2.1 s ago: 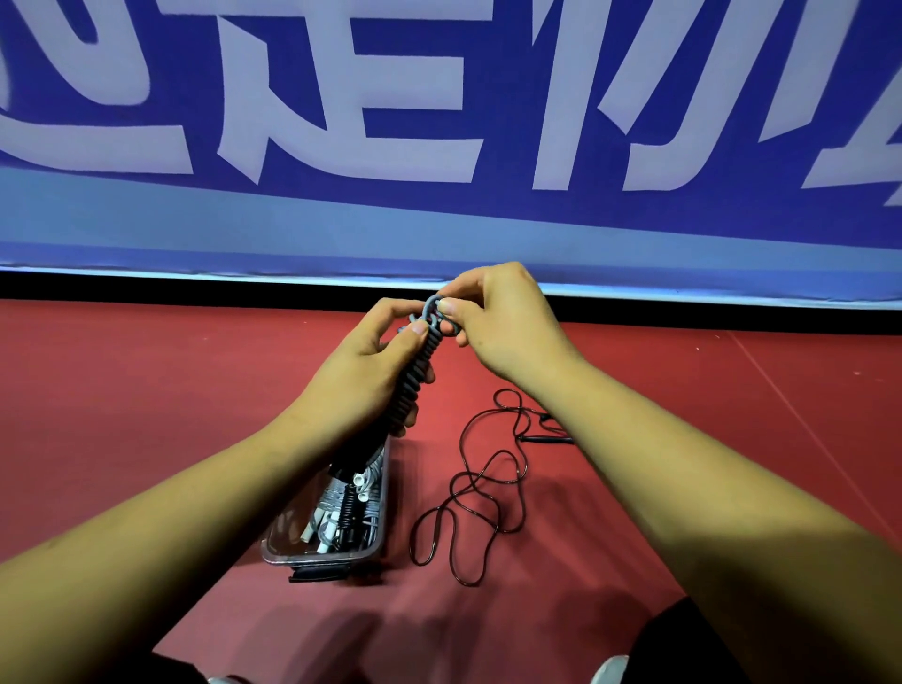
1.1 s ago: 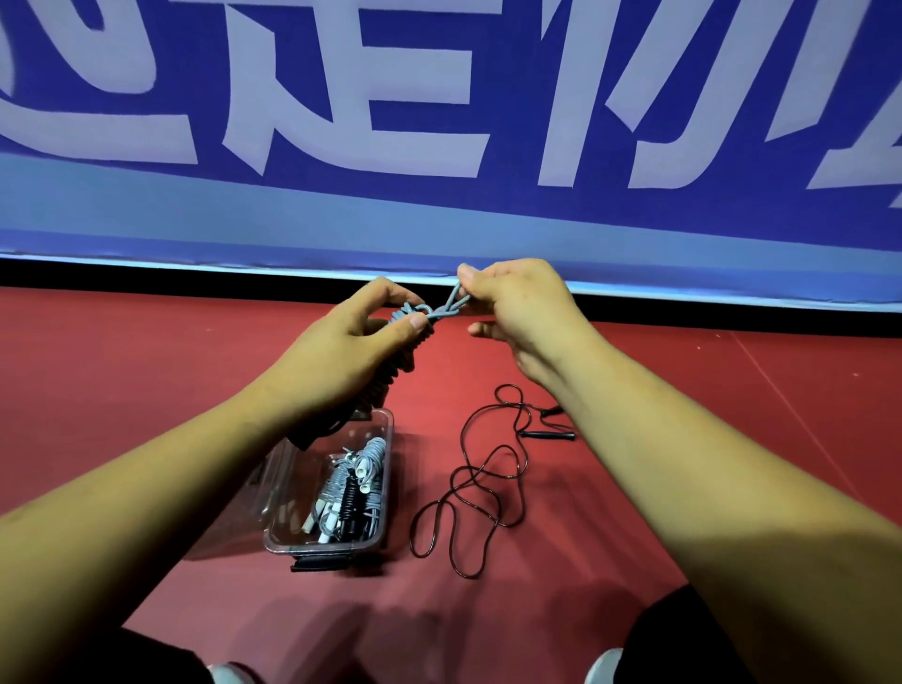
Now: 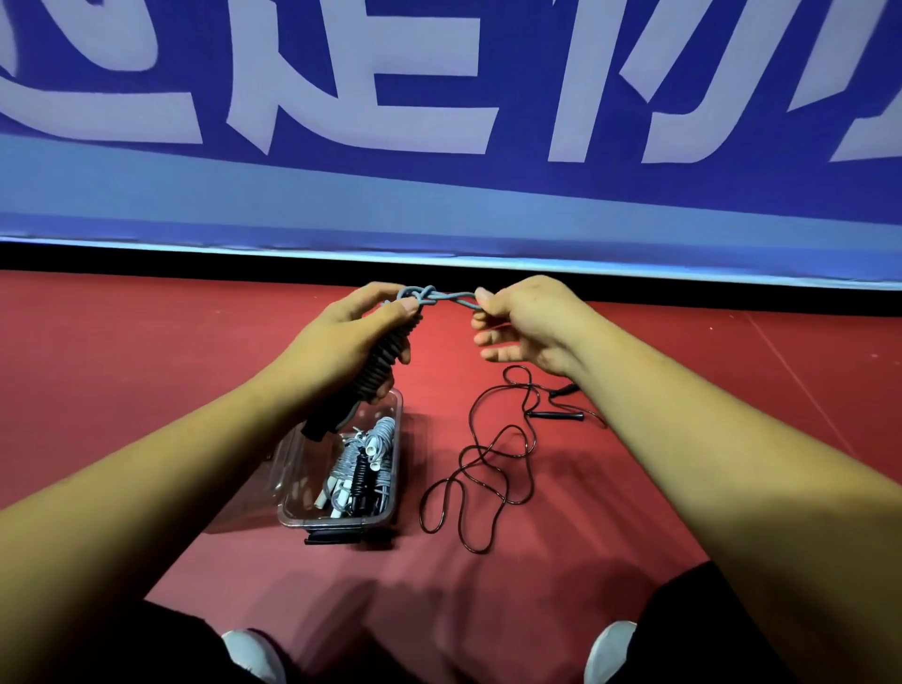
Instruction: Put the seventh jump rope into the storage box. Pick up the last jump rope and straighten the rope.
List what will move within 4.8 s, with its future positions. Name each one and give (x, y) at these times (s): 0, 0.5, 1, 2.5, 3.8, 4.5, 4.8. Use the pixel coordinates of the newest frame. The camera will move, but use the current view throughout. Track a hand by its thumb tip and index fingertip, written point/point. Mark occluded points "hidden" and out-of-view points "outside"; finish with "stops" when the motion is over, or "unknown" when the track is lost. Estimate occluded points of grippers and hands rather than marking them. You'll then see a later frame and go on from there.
grey jump rope with black handles: (375, 364) (369, 404) (366, 448) (356, 454) stops
black jump rope: (496, 448) (496, 448) (496, 448) (513, 395) (444, 354) (447, 377) (456, 337)
left hand: (415, 298)/(422, 309) (391, 386)/(386, 387) (375, 434)/(366, 430) (470, 308)/(453, 334) (419, 247)/(428, 258) (452, 395)/(452, 400) (456, 344)/(455, 363)
right hand: (473, 294)/(474, 313) (464, 374)/(458, 384) (463, 471)/(466, 453) (490, 352)/(497, 353) (439, 309)/(416, 360) (504, 228)/(500, 241) (550, 256)/(541, 272)

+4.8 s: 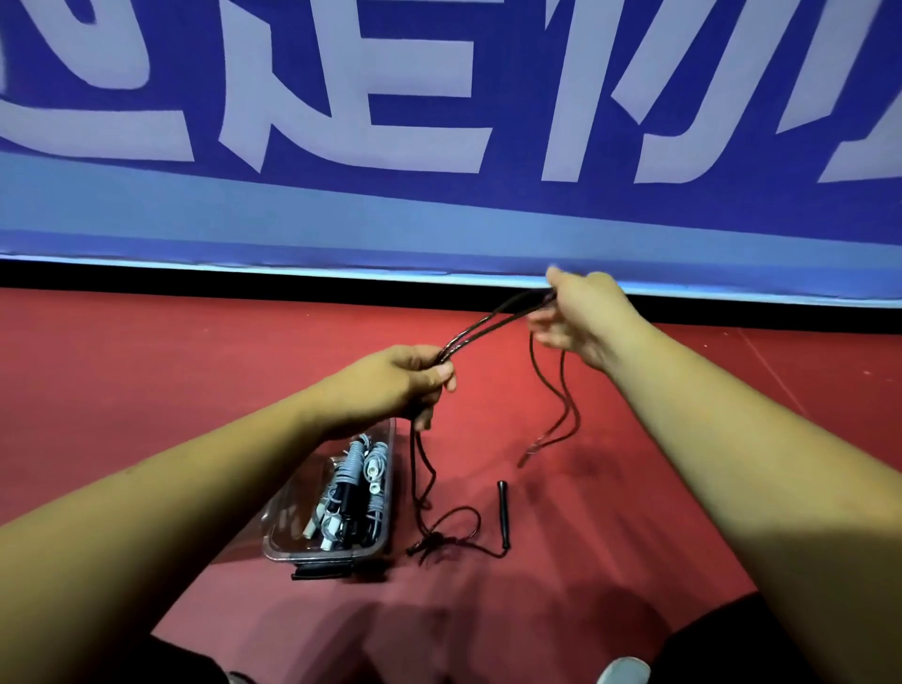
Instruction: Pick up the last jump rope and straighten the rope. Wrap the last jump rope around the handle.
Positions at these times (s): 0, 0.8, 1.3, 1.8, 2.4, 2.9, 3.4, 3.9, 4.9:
black jump rope: (451, 360) (424, 318) (439, 319) (455, 375) (452, 316) (431, 393) (447, 295) (441, 329) (430, 341)
left hand: (451, 370)/(450, 389) (407, 353)/(396, 379) (416, 349)/(411, 360) (422, 322)/(413, 342) (383, 377)/(383, 387) (419, 354)/(415, 368) (381, 349)/(366, 368) (413, 384)/(394, 383) (433, 375)/(425, 381)
right hand: (547, 277)/(538, 294) (549, 277)/(551, 300) (469, 294)/(479, 320) (486, 359)/(483, 295) (552, 254)/(552, 280) (434, 368)/(435, 386) (512, 266)/(511, 291) (555, 271)/(546, 298) (483, 307)/(473, 320)

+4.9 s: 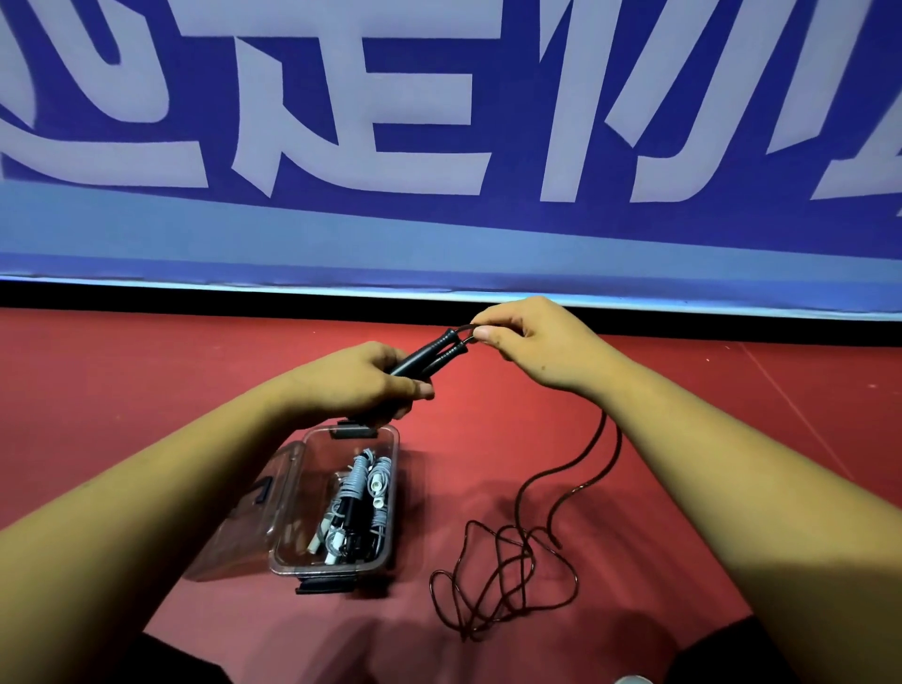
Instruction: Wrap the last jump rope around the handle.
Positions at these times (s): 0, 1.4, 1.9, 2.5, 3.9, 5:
black jump rope: (430, 358) (339, 320) (391, 338) (424, 350) (327, 317) (432, 371)
left hand: (432, 391)/(425, 396) (344, 257)/(365, 285) (415, 341)/(402, 347) (452, 363)/(442, 391) (317, 336)/(321, 343) (433, 423)/(430, 425)
right hand: (479, 326)/(470, 338) (383, 398)/(376, 431) (445, 353)/(458, 355) (467, 341)/(493, 341) (403, 395)/(401, 411) (481, 375)/(481, 382)

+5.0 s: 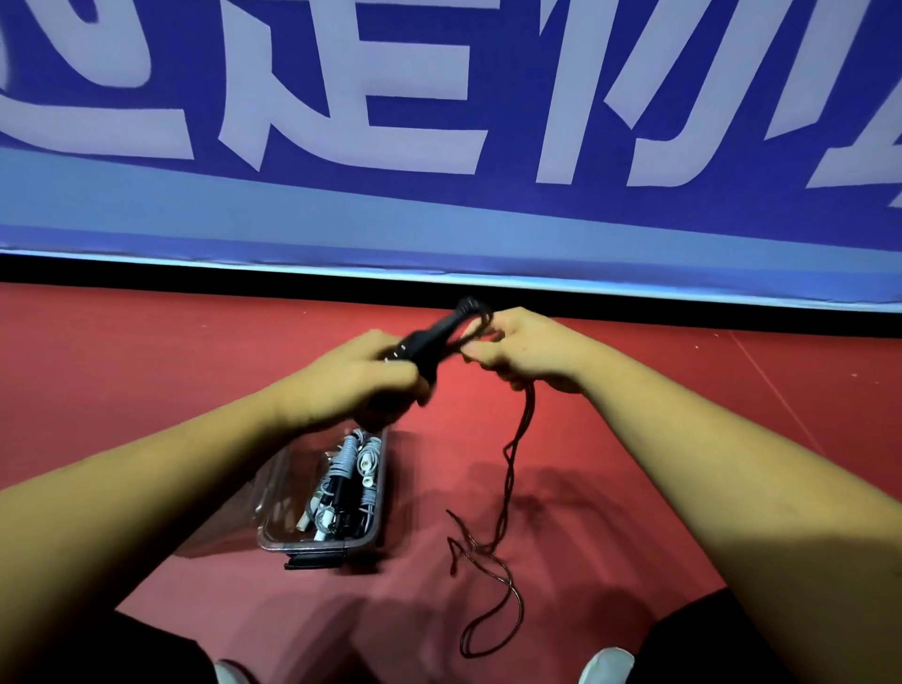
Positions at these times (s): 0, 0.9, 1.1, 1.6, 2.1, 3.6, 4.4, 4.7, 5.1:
black jump rope: (423, 348) (330, 310) (356, 349) (439, 383) (362, 303) (348, 311) (427, 343) (401, 301) (391, 339)
left hand: (423, 399)/(420, 402) (297, 323)/(313, 302) (352, 364)/(340, 352) (442, 413)/(436, 407) (360, 327)/(368, 309) (340, 332)/(351, 301) (459, 367)/(444, 366) (428, 310)/(437, 268) (386, 354)/(389, 320)
right hand: (473, 354)/(472, 360) (407, 368)/(392, 390) (399, 355)/(403, 372) (473, 291)/(479, 307) (405, 346)/(412, 374) (380, 366)/(413, 380) (463, 332)/(456, 342) (436, 327)/(439, 360) (426, 371)/(438, 386)

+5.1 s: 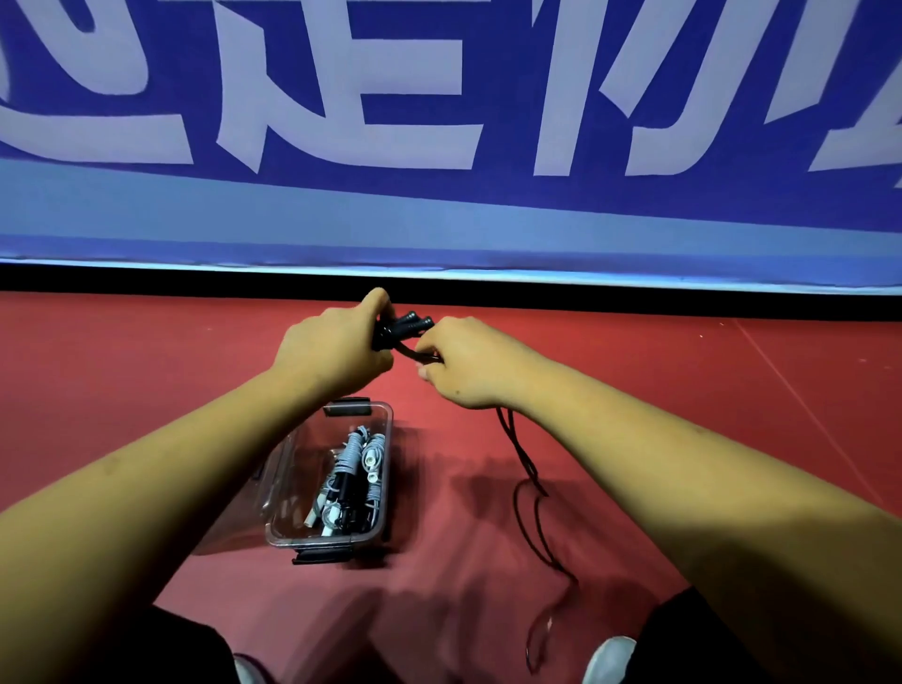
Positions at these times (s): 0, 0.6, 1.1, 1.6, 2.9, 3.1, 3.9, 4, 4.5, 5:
black jump rope: (388, 334) (362, 367) (448, 394) (378, 302) (408, 319) (375, 305) (414, 362) (416, 350) (408, 314) (340, 306)
left hand: (384, 350)/(385, 315) (359, 376)/(355, 356) (485, 421)/(442, 419) (406, 320)/(400, 302) (439, 333)/(452, 300) (412, 323)/(407, 303) (453, 384)/(438, 368) (459, 366)/(451, 362) (445, 319)/(448, 301) (361, 325)/(350, 292)
right hand: (422, 365)/(435, 379) (397, 351)/(410, 370) (456, 324)/(461, 337) (441, 347)/(436, 347) (443, 346)/(435, 360) (435, 361)/(436, 359) (427, 324)/(445, 319) (433, 318)/(452, 319) (441, 325)/(444, 330) (405, 363)/(423, 383)

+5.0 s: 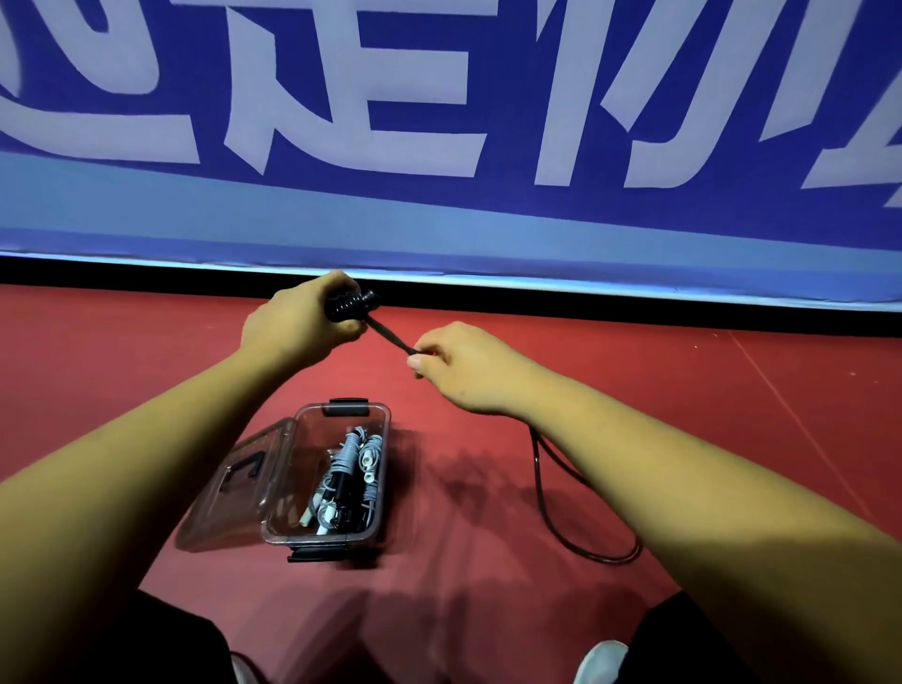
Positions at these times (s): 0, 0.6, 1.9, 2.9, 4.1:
black jump rope: (345, 306) (415, 379) (383, 338) (390, 318) (411, 366)
left hand: (365, 325)/(355, 293) (423, 394)/(441, 362) (385, 354)/(392, 329) (427, 342)/(423, 338) (411, 395)/(409, 384)
right hand: (407, 363)/(425, 383) (436, 304)/(444, 320) (414, 375)/(439, 387) (433, 322)/(428, 326) (415, 331)/(440, 327)

